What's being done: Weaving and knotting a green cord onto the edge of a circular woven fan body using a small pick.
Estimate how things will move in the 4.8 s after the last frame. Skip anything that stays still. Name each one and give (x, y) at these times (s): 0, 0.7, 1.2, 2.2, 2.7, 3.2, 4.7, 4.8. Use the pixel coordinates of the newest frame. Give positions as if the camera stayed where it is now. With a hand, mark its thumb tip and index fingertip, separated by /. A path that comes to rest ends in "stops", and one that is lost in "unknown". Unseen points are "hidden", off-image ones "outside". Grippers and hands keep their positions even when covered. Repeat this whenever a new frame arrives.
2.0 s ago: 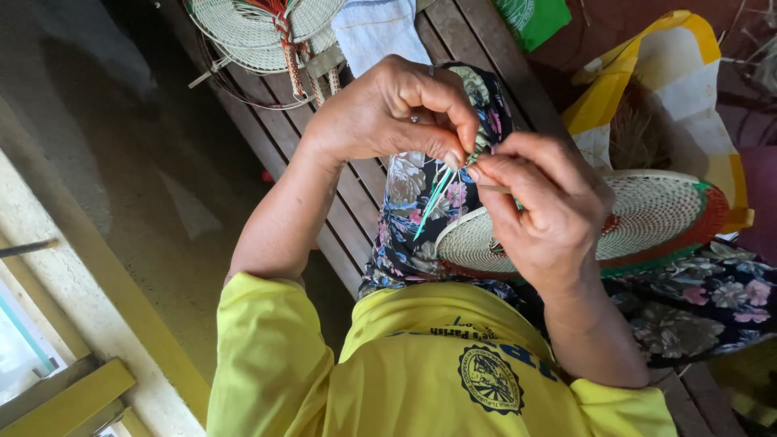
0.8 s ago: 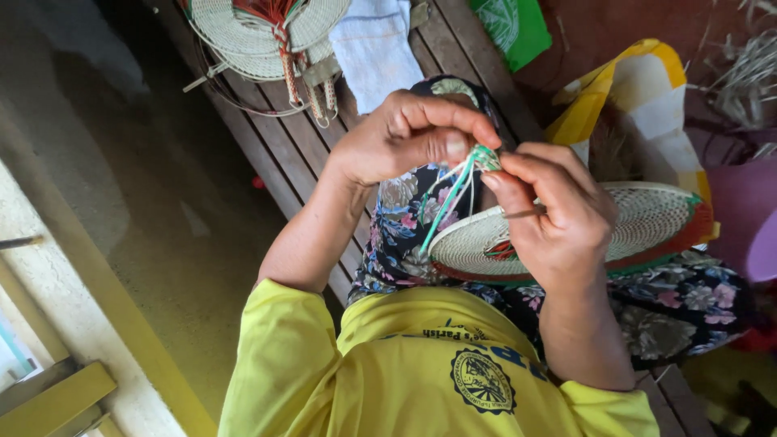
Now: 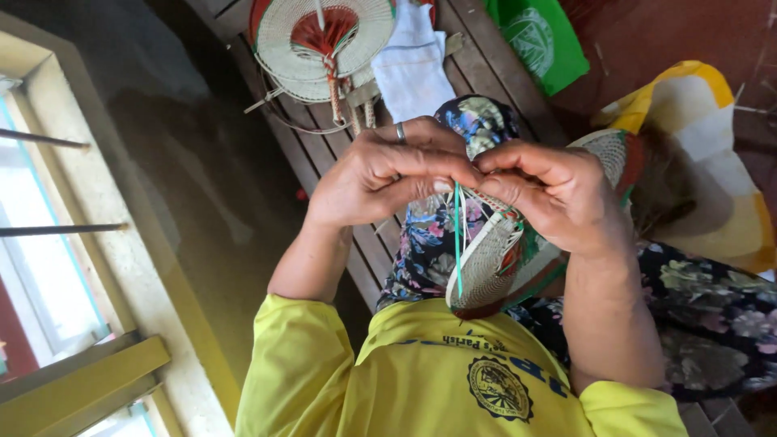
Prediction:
round woven fan with red and green rim: (524, 240) (521, 234) (514, 233) (505, 244) (511, 242) (535, 213) stops
green cord: (458, 237) (449, 217) (466, 216) (469, 224) (474, 80) (445, 90) (409, 104) (410, 101)
small metal pick: (510, 185) hidden hidden hidden (484, 164) hidden hidden hidden
left hand: (451, 186)/(473, 175) (438, 158)/(462, 139) (462, 165)/(487, 142) (469, 177)/(493, 155) (477, 179)/(484, 157) (461, 176)/(468, 152) (447, 152)/(467, 145) (449, 150)/(468, 143)
right hand: (484, 187)/(482, 167) (477, 188)/(473, 146) (510, 177)/(521, 172) (495, 181)/(499, 181) (509, 164)/(503, 157) (492, 177)/(489, 170) (487, 174)/(481, 160) (485, 174)/(482, 157)

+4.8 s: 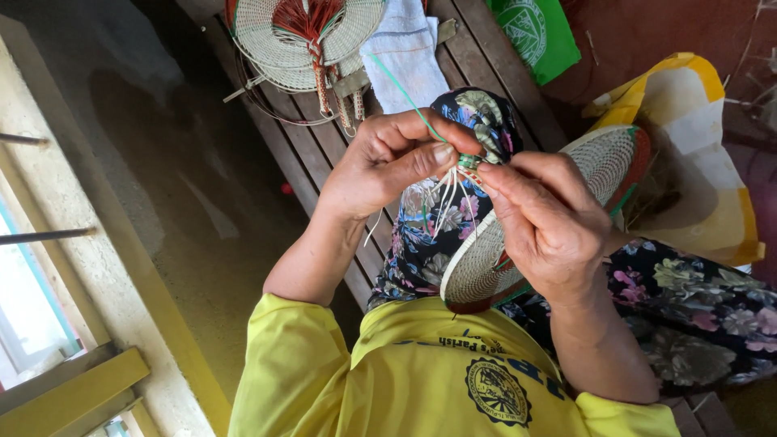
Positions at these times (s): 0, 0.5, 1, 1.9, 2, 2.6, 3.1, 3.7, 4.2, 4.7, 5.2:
green cord: (410, 100) (435, 120) (406, 94) (414, 80) (415, 80) (412, 83) (411, 91) (410, 90) (395, 113) (410, 97) (424, 89)
right hand: (491, 179)/(488, 162) (491, 174)/(484, 162) (508, 174)/(499, 161) (500, 170)/(485, 154) (497, 172)/(485, 153) (486, 172)/(479, 156) (494, 174)/(484, 157) (494, 171)/(486, 156) (487, 159)/(483, 157) (494, 169)/(482, 162) (494, 173)/(485, 168)

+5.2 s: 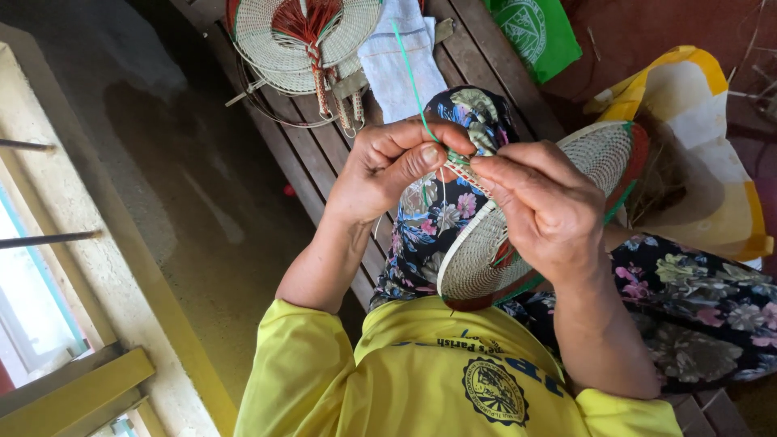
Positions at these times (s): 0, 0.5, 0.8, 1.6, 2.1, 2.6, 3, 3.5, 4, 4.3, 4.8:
round woven fan with red and green rim: (543, 215) (525, 232) (519, 230) (508, 226) (504, 227) (502, 226) (511, 225) (503, 227) (505, 232) (502, 233) (493, 238)
green cord: (413, 87) (418, 80) (424, 79) (419, 81) (419, 79) (421, 76) (436, 71) (445, 71) (456, 73) (449, 74) (451, 83)
left hand: (442, 150)/(466, 145) (441, 145)/(467, 141) (441, 143)/(466, 139) (438, 145)/(462, 142) (435, 146)/(459, 146) (437, 143)/(463, 145) (441, 143)/(467, 139) (444, 140)/(474, 140) (458, 153)/(480, 145) stops
right hand: (484, 169)/(474, 164) (481, 164)/(473, 162) (480, 161)/(473, 160) (481, 165)/(471, 160) (476, 168)/(468, 161) (476, 166)/(470, 161) (496, 169)/(485, 168) (494, 175)/(479, 170) (497, 177)/(481, 165) (504, 178)/(481, 164) (514, 189)/(478, 156)

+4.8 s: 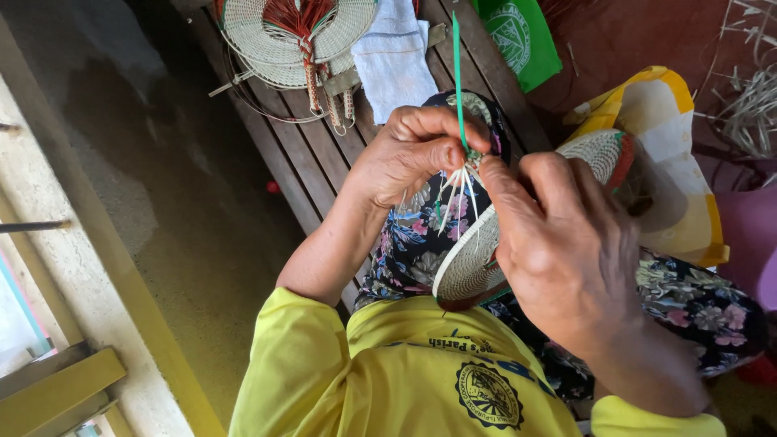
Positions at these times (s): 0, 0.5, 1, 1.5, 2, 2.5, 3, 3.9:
round woven fan with red and green rim: (495, 238) (505, 237) (510, 236) (537, 221) (544, 221) stops
left hand: (463, 158)/(482, 142) (461, 147)/(484, 138) (458, 155)/(483, 142) (469, 173)/(480, 141) (458, 161)/(479, 137) stops
right hand: (518, 190)/(486, 156) (501, 159)/(491, 151) (490, 168)/(495, 161) (481, 171)/(485, 164) (491, 174)/(490, 156) (512, 174)/(504, 162) (510, 175)/(499, 158) (512, 175)/(495, 156)

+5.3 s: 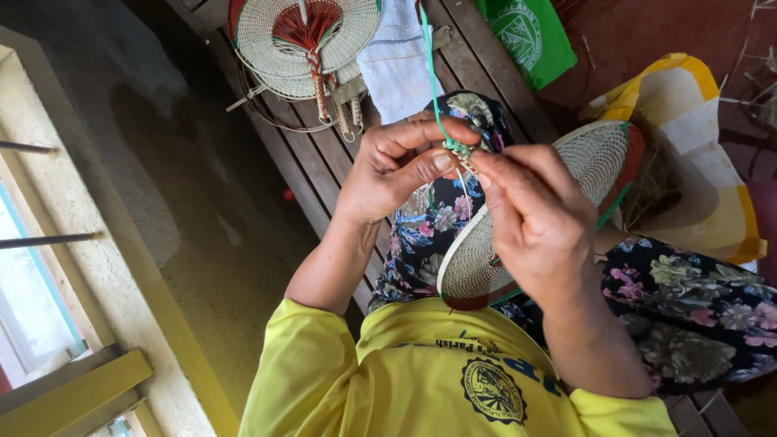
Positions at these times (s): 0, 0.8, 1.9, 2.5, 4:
round woven fan with red and green rim: (540, 216) (534, 221) (533, 223) (528, 223) (521, 220)
green cord: (432, 78) (432, 83) (444, 154) (435, 163) (429, 160)
left hand: (449, 161)/(468, 134) (458, 168)/(473, 143) (420, 145)/(425, 172) (421, 160)/(415, 158) (413, 148)/(403, 156)
right hand: (487, 171)/(480, 151) (477, 161)/(471, 160) (465, 181)/(479, 169) (461, 180)/(471, 174) (459, 175)/(469, 173)

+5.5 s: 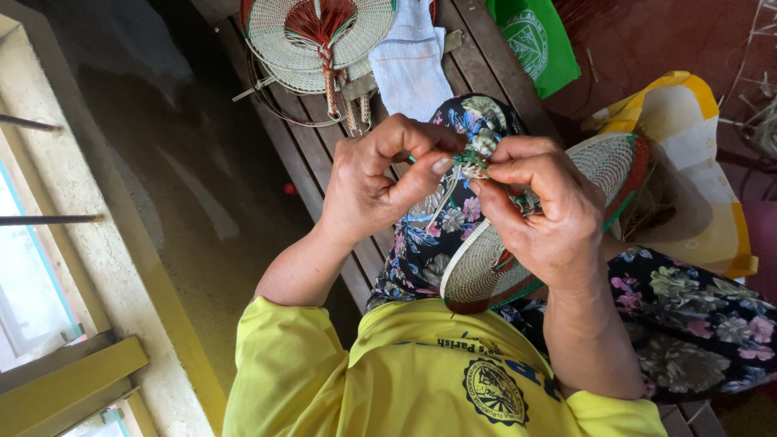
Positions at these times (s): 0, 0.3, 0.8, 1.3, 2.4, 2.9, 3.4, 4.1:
round woven fan with red and green rim: (544, 223) (545, 224) (547, 223) (550, 223) (558, 226) (532, 240) (528, 244) (536, 250)
green cord: (461, 159) (463, 159) (464, 157) (466, 157) (488, 169) (512, 180) (518, 188) (535, 190)
left hand: (446, 158)/(428, 164) (449, 157)/(433, 162) (457, 153)/(447, 153) (461, 151)/(450, 152) (478, 172)/(472, 163) (484, 191)/(499, 155) (494, 200)/(506, 166) (495, 181)/(522, 149)
right hand: (478, 175)/(494, 173) (478, 177)/(495, 174) (480, 174)/(499, 172) (475, 176)/(498, 172) (495, 172)/(505, 172) (541, 188)/(545, 202) (554, 201)/(552, 217) (575, 194)/(563, 170)

